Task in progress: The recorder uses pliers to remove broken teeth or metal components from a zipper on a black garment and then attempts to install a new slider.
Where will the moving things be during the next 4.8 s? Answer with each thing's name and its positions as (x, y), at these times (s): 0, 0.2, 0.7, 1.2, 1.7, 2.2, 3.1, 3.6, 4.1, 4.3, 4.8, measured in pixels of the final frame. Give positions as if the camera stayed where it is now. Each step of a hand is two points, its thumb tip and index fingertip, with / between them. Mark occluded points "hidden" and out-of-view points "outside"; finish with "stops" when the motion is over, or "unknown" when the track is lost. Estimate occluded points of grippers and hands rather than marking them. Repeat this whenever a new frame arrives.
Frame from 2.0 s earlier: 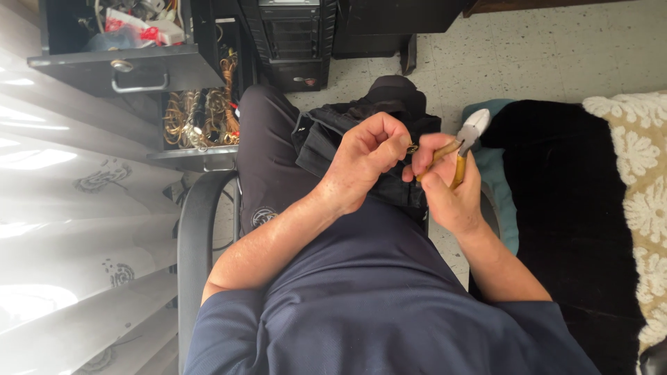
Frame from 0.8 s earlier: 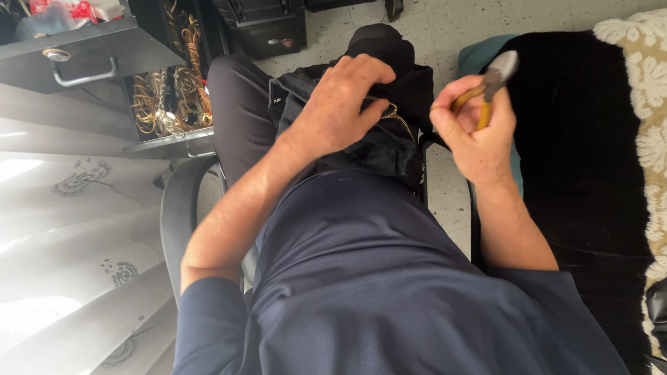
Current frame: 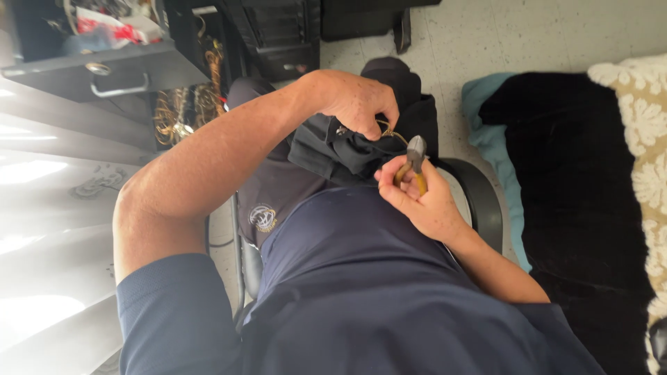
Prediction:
yellow-handled cutting pliers: (414, 165) (431, 134) (513, 23) (450, 63) (475, 48) (489, 142) (493, 115) (474, 144) (446, 157) (450, 158) (449, 134)
black garment with brass zipper: (354, 141) (347, 146) (378, 137) (365, 149) (371, 136) (380, 137) (393, 133) stops
left hand: (373, 139)/(385, 137) (366, 141)/(371, 139) (404, 120)/(409, 112) (385, 150)/(375, 138) (390, 148)/(391, 144) (418, 134)/(416, 138) (422, 144)/(427, 140) (421, 142)/(425, 135) (419, 137)/(421, 137) stops
right hand: (384, 192)/(386, 176) (392, 162)/(399, 143) (435, 75)/(455, 41) (401, 110)/(409, 78) (416, 96)/(429, 61) (441, 157)/(456, 133) (445, 146)/(453, 121) (435, 143)/(452, 128) (429, 146)/(439, 130) (425, 149)/(439, 134) (431, 138)/(448, 119)

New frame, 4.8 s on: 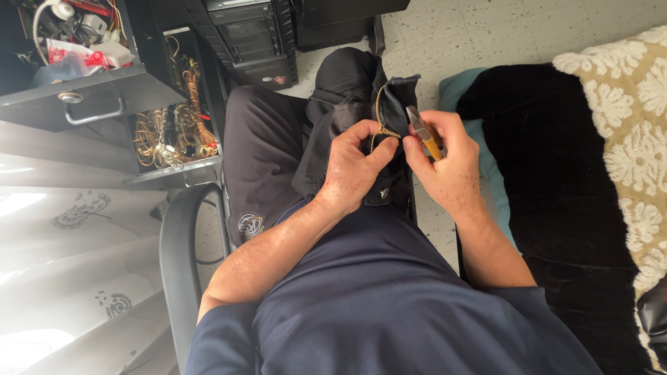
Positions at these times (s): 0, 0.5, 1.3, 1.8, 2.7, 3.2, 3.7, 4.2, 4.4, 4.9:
yellow-handled cutting pliers: (424, 134) (441, 107) (405, 214) (403, 206) (397, 191) stops
left hand: (395, 139)/(394, 138) (393, 145)/(392, 139) (379, 126)/(381, 122) (378, 134)/(379, 130) (388, 134)/(388, 134) (390, 138)/(390, 138) (392, 144)/(393, 139) (393, 147)/(390, 139) stops
right hand: (408, 139)/(422, 120) (410, 137)/(421, 117) (408, 221)/(397, 207) (365, 194)/(361, 180) (397, 144)/(403, 137) (398, 141)/(403, 136) (410, 141)/(413, 138) stops

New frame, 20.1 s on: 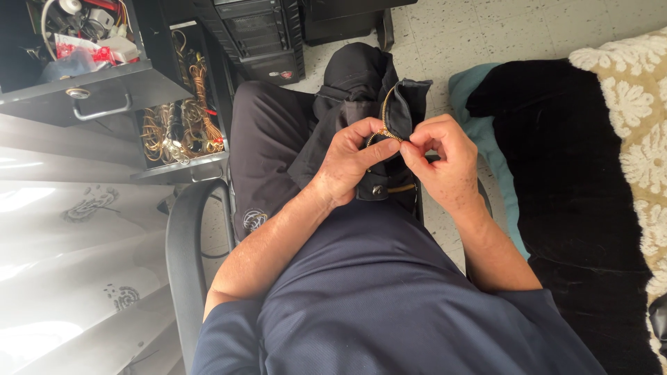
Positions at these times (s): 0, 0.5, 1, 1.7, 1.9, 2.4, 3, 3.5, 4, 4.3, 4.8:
yellow-handled cutting pliers: (402, 187) (402, 187) (402, 187) (402, 187) (402, 187) (402, 187) hidden hidden (392, 204) (421, 218) (471, 153)
black garment with brass zipper: (369, 135) (369, 136) (367, 136) (364, 160) stops
left hand: (394, 144)/(393, 137) (393, 142)/(397, 134) (394, 137)/(400, 132) (395, 145)/(396, 129) (393, 143)/(392, 131) (387, 146)/(387, 135) (378, 138)/(384, 136) (376, 135)/(380, 134) (372, 133)/(376, 134) (362, 129)/(369, 129) (335, 127)/(345, 134)
right hand: (403, 144)/(418, 138) (402, 142)/(415, 132) (406, 139)/(411, 133) (404, 129)/(407, 127) (398, 132)/(403, 130) (392, 138)/(393, 132) (399, 201)/(384, 185) (390, 200)/(373, 182) (397, 210)/(388, 196) (442, 227)/(447, 228) (461, 181)/(451, 191)

